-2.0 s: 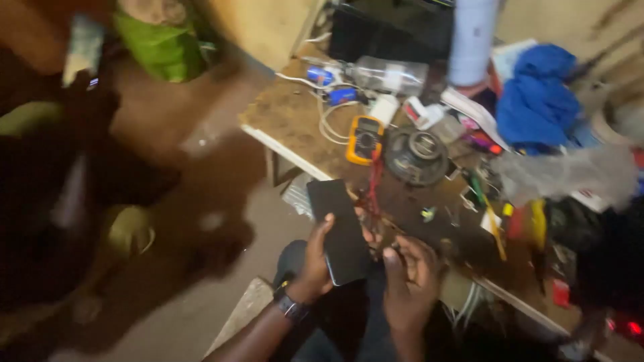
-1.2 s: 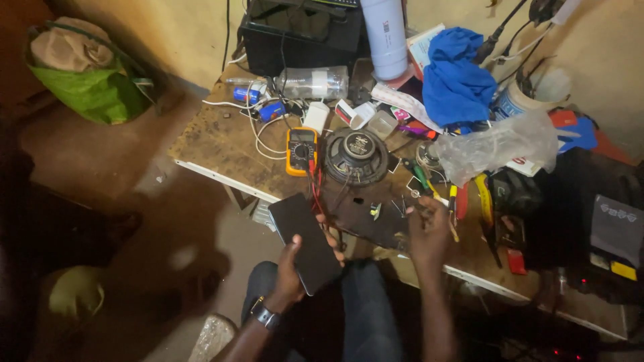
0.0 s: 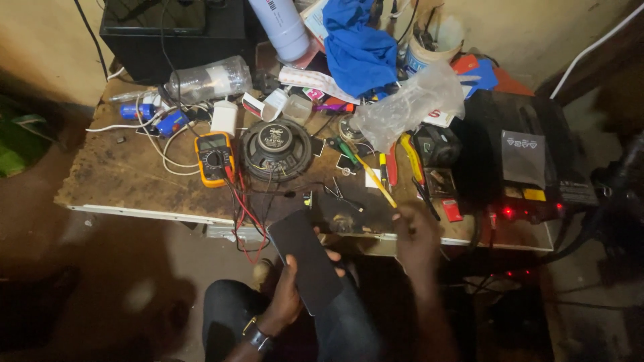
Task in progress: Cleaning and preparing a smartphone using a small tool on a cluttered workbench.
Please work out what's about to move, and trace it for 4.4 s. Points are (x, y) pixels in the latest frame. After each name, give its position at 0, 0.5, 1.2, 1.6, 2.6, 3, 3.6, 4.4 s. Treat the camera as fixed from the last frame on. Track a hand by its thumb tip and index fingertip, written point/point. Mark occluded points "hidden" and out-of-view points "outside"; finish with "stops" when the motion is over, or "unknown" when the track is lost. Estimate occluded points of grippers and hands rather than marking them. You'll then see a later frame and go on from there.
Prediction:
black smartphone: (305, 262) (304, 260) (263, 258) (234, 273) (226, 286) (236, 284) (250, 285) (277, 282)
black tweezers: (427, 201) (423, 200) (354, 262) (312, 302) (296, 308) (280, 320) (329, 301) (297, 326)
left hand: (289, 256)/(316, 230) (288, 256)/(316, 229) (220, 239)/(279, 229) (186, 251)/(247, 249) (173, 251)/(232, 268) (192, 248)/(245, 268) (214, 246)/(260, 266) (241, 241)/(266, 248)
right hand: (401, 214)/(396, 216) (423, 204)/(423, 199) (358, 269)/(355, 253) (318, 299)/(310, 303) (328, 355)/(305, 318) (315, 341)/(289, 315) (333, 317)/(323, 276) (294, 303)/(293, 269)

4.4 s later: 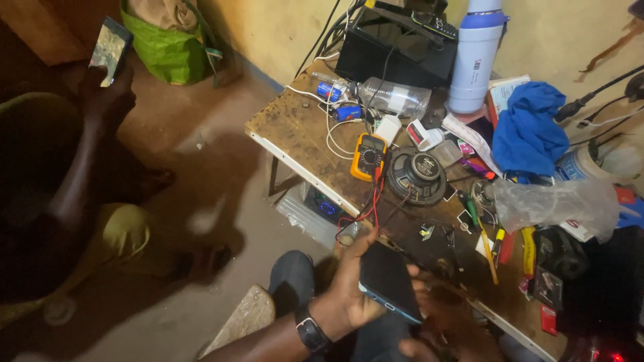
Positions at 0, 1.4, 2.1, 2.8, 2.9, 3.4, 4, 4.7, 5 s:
black smartphone: (388, 282) (390, 279) (391, 282) (369, 254) (376, 259) (371, 255) (370, 257) (362, 250) (355, 244)
yellow toothbrush: (488, 254) (488, 254) (488, 254) (488, 254) (488, 254) (500, 221) (395, 315) (392, 308) (388, 301)
black tweezers: (413, 328) (415, 329) (415, 330) (465, 273) (459, 260) (466, 258) stops
left hand: (375, 231)/(394, 249) (367, 219)/(411, 268) (365, 221)/(411, 271) (343, 205)/(382, 231) (348, 209)/(379, 234) (348, 209)/(374, 228) (342, 208)/(381, 232) (329, 205)/(372, 229) (323, 204)/(364, 223)
right hand: (404, 308)/(414, 280) (424, 359)/(429, 308) (415, 356)/(411, 319) (469, 265)/(465, 277) (468, 258)/(469, 271) (503, 245)/(502, 234) (404, 347)/(402, 330) (401, 345)/(403, 320) (401, 334)/(396, 313)

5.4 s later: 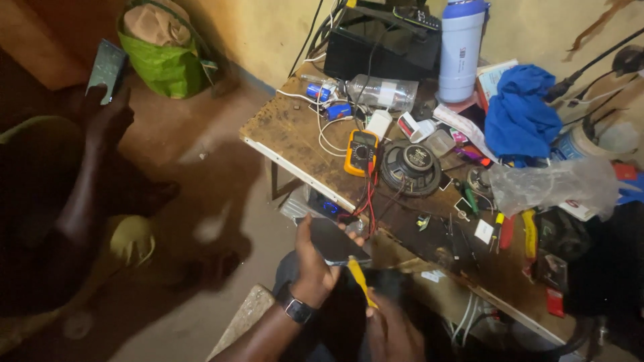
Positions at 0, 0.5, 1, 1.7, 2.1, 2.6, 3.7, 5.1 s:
black smartphone: (335, 242) (315, 239) (306, 228) (307, 233) stops
yellow toothbrush: (362, 284) (321, 276) (312, 261) (324, 271) (316, 256) (310, 250) stops
left hand: (307, 214)/(335, 226) (295, 216)/(321, 225) (287, 208)/(314, 215) (286, 211)/(309, 216) (283, 212)/(306, 221) (279, 212)/(307, 220) (275, 218)/(302, 222) (276, 218)/(302, 223)
right hand: (376, 312)/(370, 294) (336, 303)/(333, 288) (332, 293)/(330, 284) (346, 287)/(339, 275) (340, 282)/(334, 260) (337, 281)/(333, 258) (329, 274)/(333, 251) (333, 273)/(333, 252)

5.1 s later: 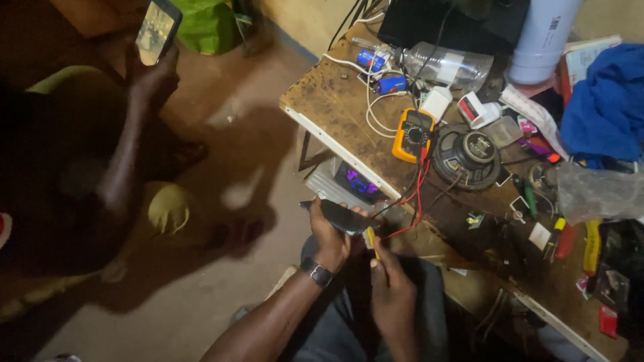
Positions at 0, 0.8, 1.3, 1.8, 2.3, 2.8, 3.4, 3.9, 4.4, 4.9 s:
yellow toothbrush: (374, 249) (371, 246) (377, 253) (371, 248) (367, 246) (362, 250) (361, 250) (364, 250) (382, 241) (377, 256)
right hand: (375, 266)/(377, 243) (374, 265)/(373, 241) (376, 266)/(384, 243) (370, 266)/(376, 244) (367, 266)/(370, 244) (361, 266)/(369, 242) (360, 263)/(366, 241) (363, 265)/(370, 240) (384, 263)/(388, 243) (378, 272)/(384, 245)

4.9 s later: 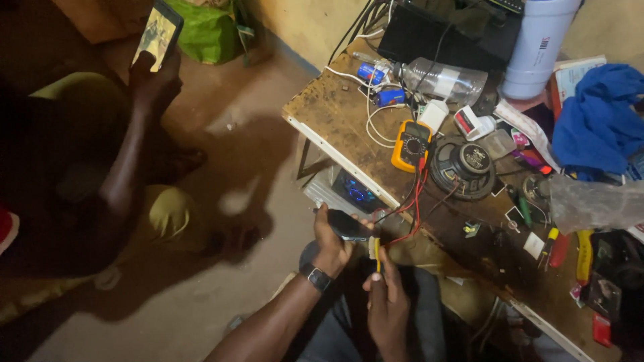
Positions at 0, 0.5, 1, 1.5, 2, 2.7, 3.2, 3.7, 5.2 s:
yellow toothbrush: (377, 260) (371, 260) (393, 253) (382, 261) (372, 254) (367, 255) (378, 259) (372, 258) (365, 253)
right hand: (379, 276)/(384, 250) (374, 278)/(376, 253) (392, 276)/(393, 253) (382, 279)/(386, 252) (373, 278)/(376, 255) (366, 272)/(372, 248) (374, 274)/(385, 249) (370, 274)/(364, 263) (361, 262)/(349, 269)

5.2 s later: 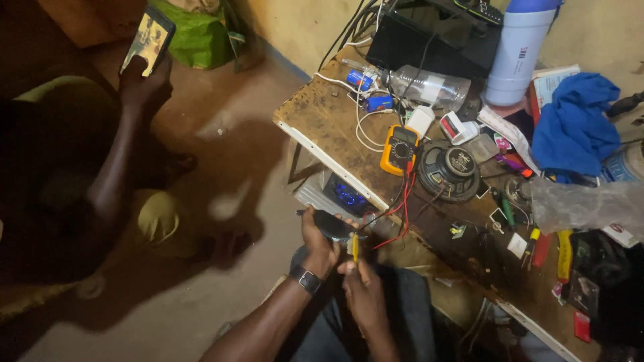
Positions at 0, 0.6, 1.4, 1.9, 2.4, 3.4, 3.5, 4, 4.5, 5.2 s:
yellow toothbrush: (355, 256) (364, 278) (360, 262) (358, 281) (360, 277) (363, 257) stops
right hand: (352, 265)/(340, 273) (367, 269)/(347, 280) (364, 275)/(362, 251) (362, 268)/(361, 249) (363, 267)/(361, 249) (365, 269)/(366, 247) (364, 268)/(365, 246) (363, 267)/(362, 247) stops

